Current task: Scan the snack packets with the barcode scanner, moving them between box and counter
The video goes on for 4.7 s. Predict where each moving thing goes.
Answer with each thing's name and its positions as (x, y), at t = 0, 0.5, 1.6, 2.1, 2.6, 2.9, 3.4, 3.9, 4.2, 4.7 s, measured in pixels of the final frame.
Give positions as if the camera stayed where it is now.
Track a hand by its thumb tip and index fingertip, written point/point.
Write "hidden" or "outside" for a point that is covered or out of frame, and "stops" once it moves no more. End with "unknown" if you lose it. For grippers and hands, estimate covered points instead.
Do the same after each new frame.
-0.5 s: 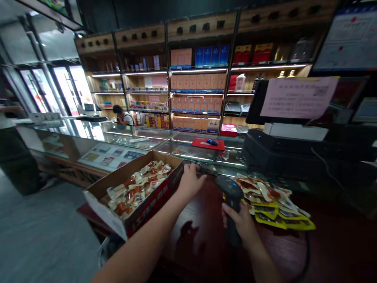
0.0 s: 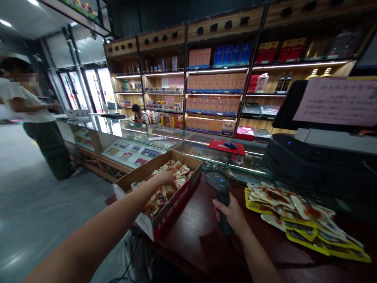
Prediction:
black handheld barcode scanner: (221, 193) (229, 196) (234, 198) (234, 202) (234, 201) (238, 199) (292, 211) (284, 210) (255, 200) (226, 191)
cream and orange snack packet: hidden hidden (202, 188) (201, 189) (201, 189) (208, 191) (246, 192) (247, 194) hidden hidden
right hand: (213, 199)/(219, 198) (220, 199)/(225, 201) (227, 202)/(228, 199) (226, 207)/(228, 203) (226, 206)/(229, 203) (230, 202)/(234, 201) (278, 209)/(280, 214) (272, 209)/(274, 214) (245, 202)/(248, 206) (218, 194)/(223, 196)

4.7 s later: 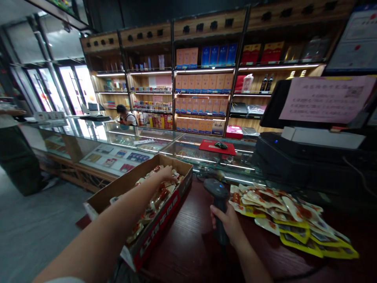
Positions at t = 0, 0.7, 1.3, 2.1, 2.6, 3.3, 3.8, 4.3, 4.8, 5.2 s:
black handheld barcode scanner: (219, 200) (224, 199) (229, 201) (219, 209) (219, 209) (244, 211) (293, 227) (280, 224) (226, 208) (215, 204)
cream and orange snack packet: hidden (168, 152) (195, 179) (199, 185) (200, 185) (213, 188) (245, 191) (242, 194) hidden hidden
left hand: (175, 181)/(175, 172) (172, 151)/(170, 147) (195, 183)/(188, 181) (197, 187)/(196, 186) (198, 187)/(198, 184) (206, 188)/(205, 187) (242, 191)/(236, 189) (237, 189)/(231, 183) (174, 177)/(173, 174) (157, 194)/(161, 187)
right hand: (210, 204)/(215, 205) (215, 204)/(220, 207) (220, 205)/(224, 208) (210, 216)/(212, 210) (210, 216)/(213, 211) (235, 215)/(234, 210) (281, 229)/(279, 229) (268, 228)/(267, 227) (217, 216)/(222, 215) (206, 211)/(212, 209)

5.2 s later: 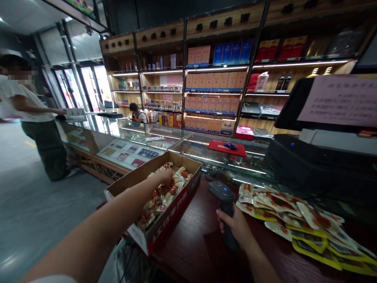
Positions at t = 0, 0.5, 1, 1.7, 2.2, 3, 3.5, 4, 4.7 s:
black handheld barcode scanner: (225, 202) (228, 203) (233, 205) (233, 206) (236, 204) (250, 214) (249, 216) (248, 215) (318, 234)
cream and orange snack packet: hidden hidden hidden (170, 183) (190, 166) (211, 191) (210, 188) (211, 188) (228, 189)
left hand: (167, 188)/(171, 182) (173, 181)/(173, 180) (174, 185)/(172, 180) (175, 184)/(172, 177) (192, 166)/(188, 164) (207, 191)/(203, 187) stops
right hand: (216, 208)/(222, 207) (220, 208)/(224, 208) (226, 208)/(229, 208) (225, 209)/(229, 210) (228, 208)/(232, 210) (242, 219)/(242, 214) (240, 220)/(241, 217) (240, 219)/(240, 215) (305, 231)/(297, 225)

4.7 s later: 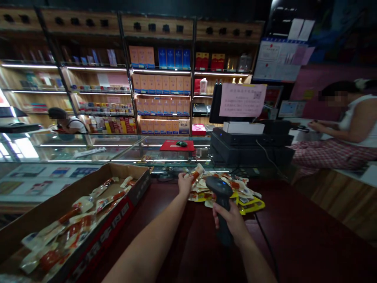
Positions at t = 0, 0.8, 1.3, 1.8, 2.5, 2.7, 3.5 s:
black handheld barcode scanner: (221, 199) (197, 201) (169, 201) (175, 203) (175, 202) (171, 206) (166, 212)
cream and orange snack packet: (170, 187) (187, 182) hidden hidden hidden hidden hidden
cream and orange snack packet: hidden hidden hidden (114, 184) (153, 185) (154, 189) (157, 189)
right hand: (212, 201)/(213, 198) (188, 207)/(193, 208) (160, 210)/(168, 208) (165, 208)/(171, 204) (166, 209)/(171, 205) (162, 215)/(169, 213) (156, 224)/(162, 218)

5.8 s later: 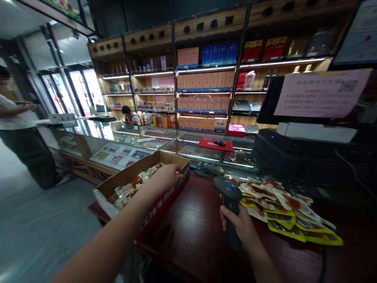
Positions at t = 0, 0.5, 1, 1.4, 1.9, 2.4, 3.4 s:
black handheld barcode scanner: (230, 200) (220, 199) (219, 200) (219, 201) (219, 203) (219, 205) (259, 203)
cream and orange snack packet: hidden hidden hidden (190, 182) (192, 180) (193, 179) (232, 180)
right hand: (220, 205)/(223, 208) (210, 203)/(214, 202) (210, 204)/(213, 204) (211, 205)/(213, 201) (211, 207)/(214, 206) (211, 208)/(214, 208) (249, 202)/(248, 200)

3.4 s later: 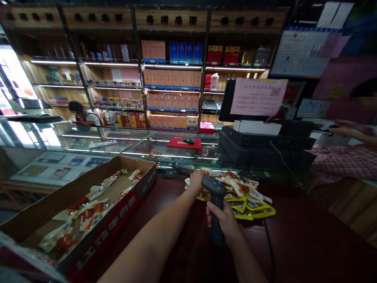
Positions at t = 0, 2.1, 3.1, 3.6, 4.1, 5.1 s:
black handheld barcode scanner: (216, 198) (168, 196) (169, 203) (169, 201) (169, 202) (225, 194)
cream and orange snack packet: hidden (117, 179) (137, 177) (133, 179) (133, 180) (211, 167)
left hand: (209, 176)/(204, 174) (122, 171)/(120, 172) (145, 179)/(140, 179) (140, 178)/(136, 176) (141, 179)/(138, 175) (214, 174)/(210, 171)
right hand: (206, 200)/(208, 197) (158, 205)/(167, 204) (157, 215)/(163, 209) (157, 212)/(164, 206) (157, 213)/(164, 208) (215, 197)/(217, 196)

